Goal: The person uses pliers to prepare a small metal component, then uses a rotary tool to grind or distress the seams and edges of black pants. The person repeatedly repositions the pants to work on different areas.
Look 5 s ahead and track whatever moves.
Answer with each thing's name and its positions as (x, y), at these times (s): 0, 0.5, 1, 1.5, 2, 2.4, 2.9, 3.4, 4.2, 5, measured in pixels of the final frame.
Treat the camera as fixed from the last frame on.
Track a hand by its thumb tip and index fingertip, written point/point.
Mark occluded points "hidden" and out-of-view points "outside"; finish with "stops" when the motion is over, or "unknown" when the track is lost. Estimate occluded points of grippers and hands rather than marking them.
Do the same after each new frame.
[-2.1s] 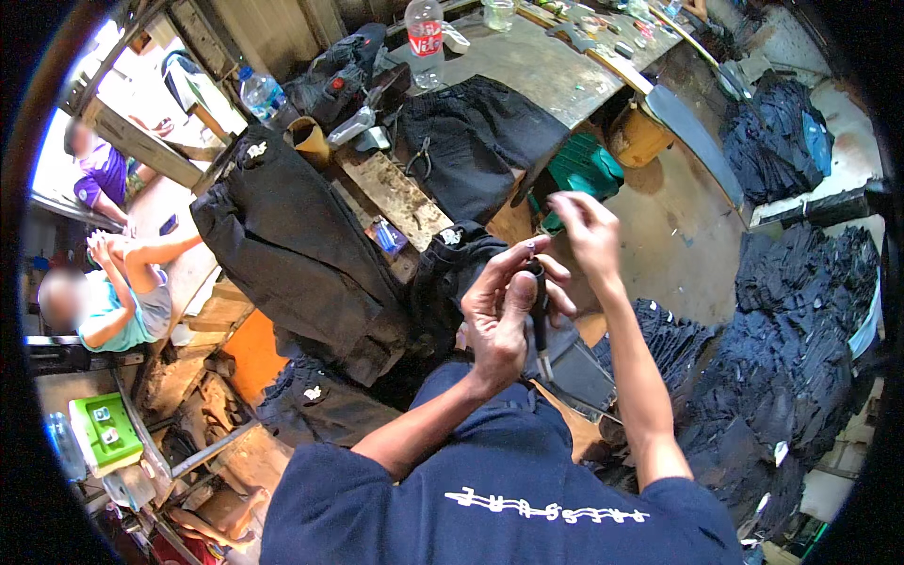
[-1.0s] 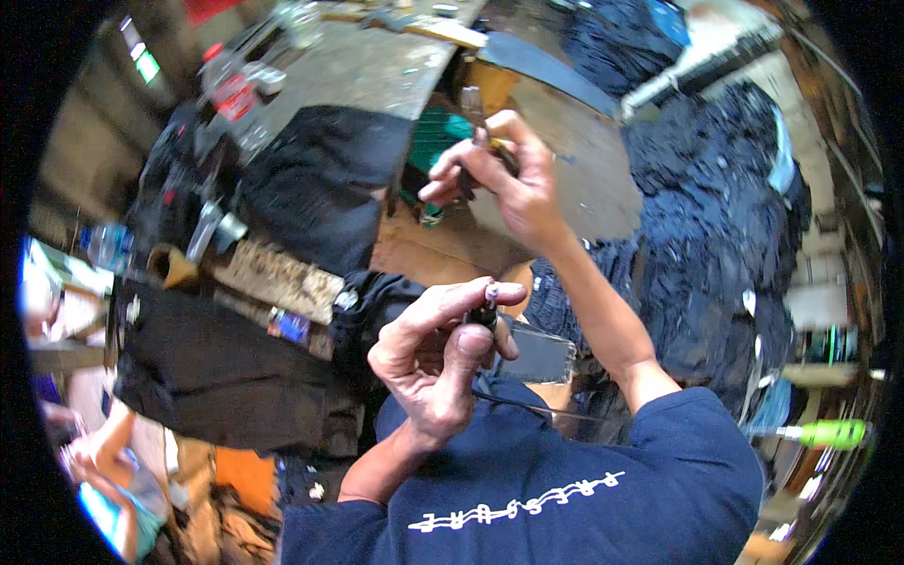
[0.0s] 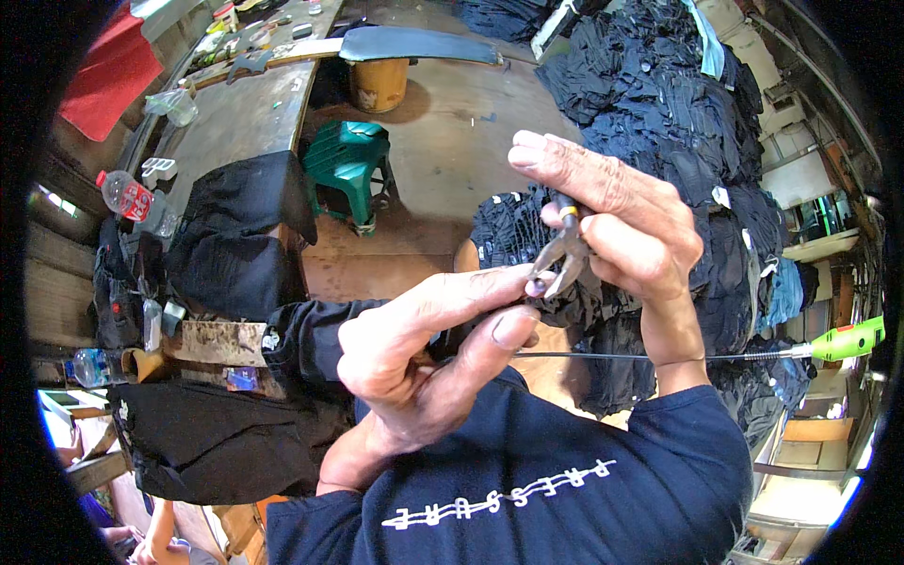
pliers with black and yellow handles: (568, 240) (604, 300) (627, 316) (614, 300) (592, 259) (581, 249) (582, 249) (582, 251) (595, 243) (585, 263)
rotary tool with black handpiece and flexible shaft: (520, 308) (558, 343) (576, 348) (566, 341) (551, 306) (541, 301) (517, 310) (512, 311) (489, 323) (510, 318)
left hand: (515, 314)/(511, 268) (544, 353)/(541, 302) (563, 362)/(566, 319) (556, 354)/(554, 307) (542, 319)/(537, 275) (540, 314)/(533, 272) (542, 310)/(536, 272) (540, 311)/(536, 271) (537, 308)/(516, 266) (547, 317)/(518, 276)
right hand: (561, 216)/(556, 195) (578, 239)/(596, 236) (588, 244)/(624, 255) (577, 233)/(622, 246) (569, 200)/(587, 203) (564, 220)/(584, 216) (559, 199)/(593, 209) (554, 209)/(593, 213) (567, 229)/(597, 220) (571, 218)/(587, 219)

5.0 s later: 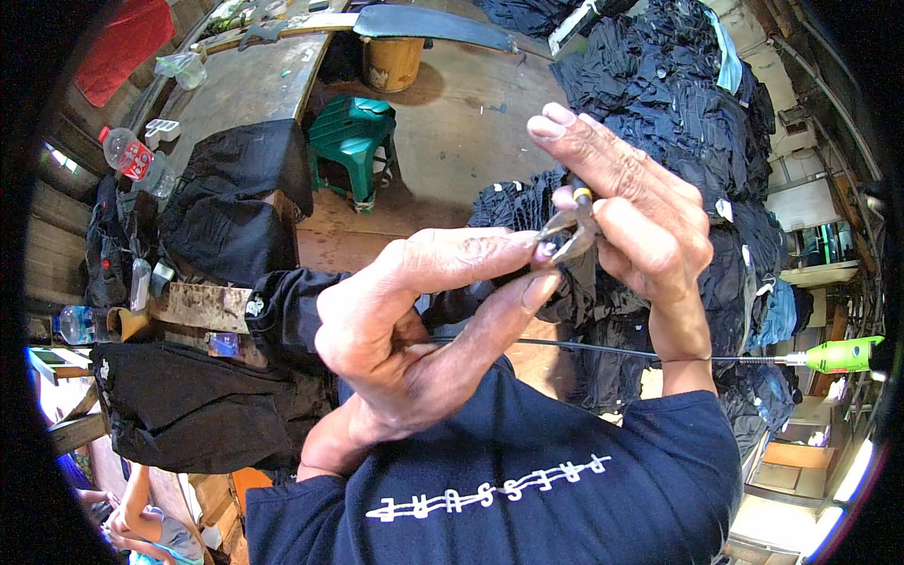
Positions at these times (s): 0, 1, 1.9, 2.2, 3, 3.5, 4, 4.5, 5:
pliers with black and yellow handles: (581, 222) (571, 218) (567, 204) (560, 210) (563, 207) (555, 209) stops
rotary tool with black handpiece and flexible shaft: (494, 282) (480, 269) (486, 272) (477, 273) (462, 265) (458, 271) (444, 277) (451, 280) (452, 282)
left hand: (535, 287)/(506, 236) (517, 268)/(494, 217) (508, 265)/(500, 215) (500, 261)/(495, 221) (505, 258)/(481, 211) (503, 264)/(478, 219) (483, 251)/(468, 231) (511, 261)/(486, 222) (509, 256)/(491, 224)
right hand: (569, 188)/(587, 190) (544, 223)/(575, 196) (568, 177)/(608, 190) (574, 202)/(598, 212) (559, 203)/(582, 184) (558, 194)/(585, 194) (560, 215)/(567, 202) (549, 213)/(577, 192) (557, 204)/(574, 195)

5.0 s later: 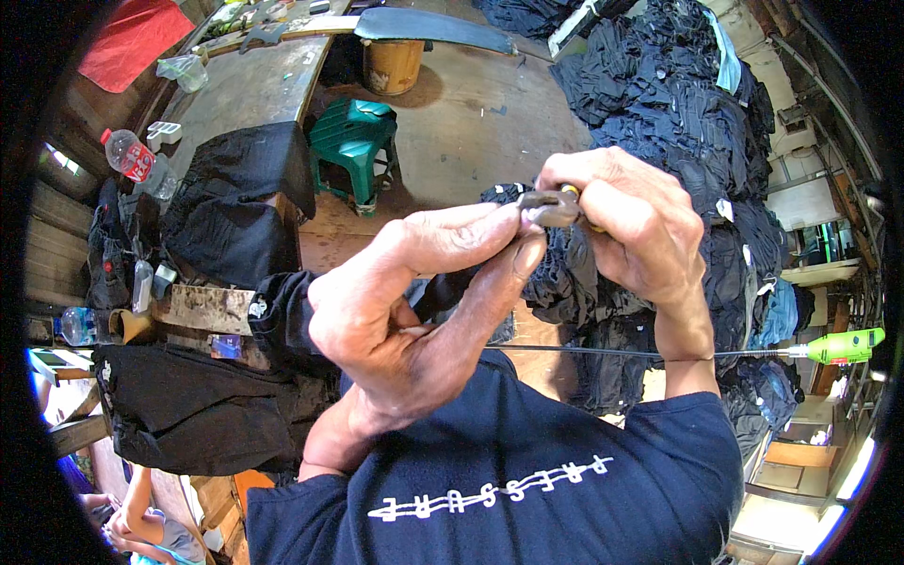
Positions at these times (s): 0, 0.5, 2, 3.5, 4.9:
pliers with black and yellow handles: (558, 208) (595, 191) (571, 205) (546, 193) (402, 121)
rotary tool with black handpiece and flexible shaft: (459, 280) (455, 282) (512, 260) (493, 237) (375, 266)
left hand: (515, 254)/(497, 222) (518, 254)/(489, 236) (474, 253)/(501, 211) (471, 230)/(476, 196) (325, 209)/(359, 159)
right hand: (560, 204)/(578, 194) (561, 189)/(591, 172) (565, 192)/(593, 176) (552, 191)/(566, 178) (400, 133)/(409, 124)

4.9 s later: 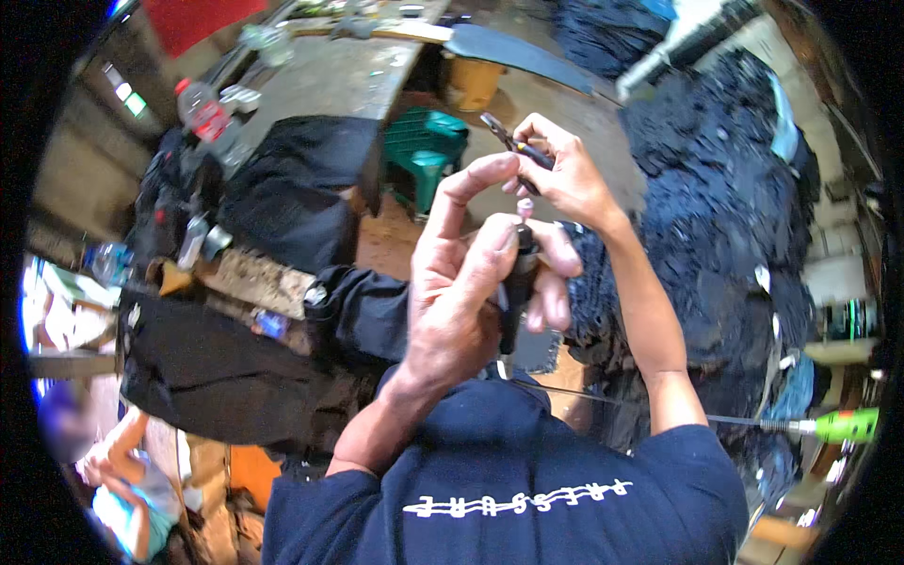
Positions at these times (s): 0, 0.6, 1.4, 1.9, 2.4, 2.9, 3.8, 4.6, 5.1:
pliers with black and yellow handles: (514, 145) (273, 237) hidden hidden hidden hidden hidden hidden hidden
rotary tool with black handpiece and flexible shaft: (520, 280) (249, 295) (420, 219) (548, 228) (459, 209) (420, 245) (532, 319) (517, 354) (510, 366)
black pants with white tag: (364, 314) (364, 314) (364, 314) (364, 314) (364, 314) (364, 314) (364, 314) (447, 339) (454, 344)
left hand: (486, 219)/(519, 182) (230, 285)/(218, 269) (395, 167)/(386, 138) (561, 193)/(580, 178) (456, 190)/(472, 168) (415, 227)/(419, 216) (505, 328)/(493, 325) (475, 363)/(453, 358) (473, 364)/(453, 359)
right hand: (511, 157)/(519, 150) (275, 247)/(278, 232) (749, 251)/(757, 247) unknown

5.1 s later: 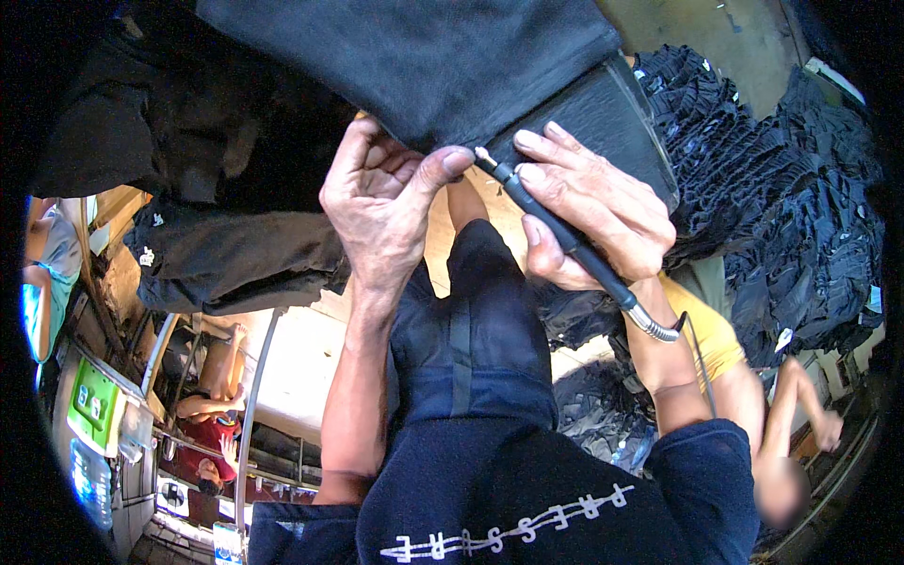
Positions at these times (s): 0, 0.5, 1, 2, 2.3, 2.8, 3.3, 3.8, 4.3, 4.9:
rotary tool with black handpiece and flexible shaft: (554, 227) (551, 223) (568, 209) (578, 208) (587, 203) (605, 193) (620, 185) (623, 183) (606, 190) (584, 204)
black pants with white tag: (431, 64) (436, 73) (437, 76) (445, 69) (442, 62) (445, 46) (438, 32) (437, 38) (435, 46) (432, 53)
left hand: (461, 153)/(417, 113) (461, 157)/(418, 114) (458, 157)/(415, 108) (451, 153)/(408, 105) (447, 152)/(403, 106) (441, 151)/(401, 109) (438, 156)/(399, 111) (441, 155)/(399, 113) (440, 154)/(397, 112) (444, 151)/(400, 103)
right hand: (533, 206)/(526, 170) (531, 201)/(524, 163) (549, 191)/(552, 144) (559, 182)/(563, 138) (570, 173)/(574, 129) (586, 159)/(594, 114) (599, 140)/(614, 102) (601, 138)/(618, 99) (587, 156)/(597, 112) (560, 175)/(566, 135)

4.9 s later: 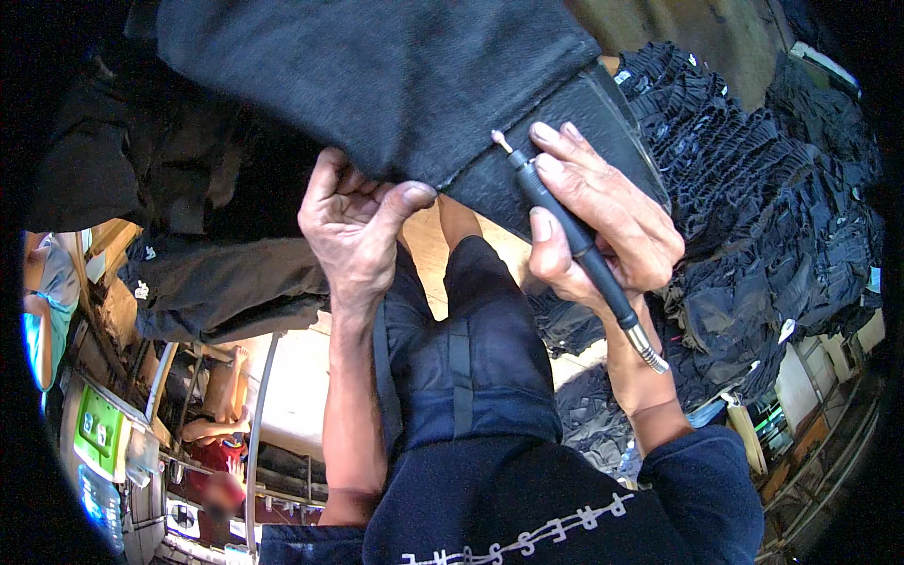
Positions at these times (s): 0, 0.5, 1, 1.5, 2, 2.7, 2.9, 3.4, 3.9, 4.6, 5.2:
rotary tool with black handpiece and flexible shaft: (568, 230) (549, 247) (555, 240) (595, 212) (555, 239) (677, 168) (630, 119) (674, 209) (715, 345) (866, 314) (618, 215)
black pants with white tag: (395, 79) (395, 82) (396, 83) (394, 83) (396, 82) (324, 4) (322, 1) (397, 17) (510, 120) (793, 277) (456, 56)
left hand: (420, 180)/(372, 131) (423, 181)/(374, 131) (423, 179)/(373, 131) (425, 181)/(375, 132) (427, 181)/(380, 130) (284, 220)/(292, 176) (220, 161)/(206, 131) outside (234, 28)/(196, 7) (689, 121)/(644, 85) (424, 73)/outside
right hand: (542, 200)/(544, 158) (526, 222)/(516, 177) (528, 212)/(524, 171) (572, 177)/(582, 130) (529, 209)/(528, 172) (629, 96)/(647, 78) (569, 52)/(616, 37) (651, 161)/(682, 150) (722, 318)/(734, 316) unknown

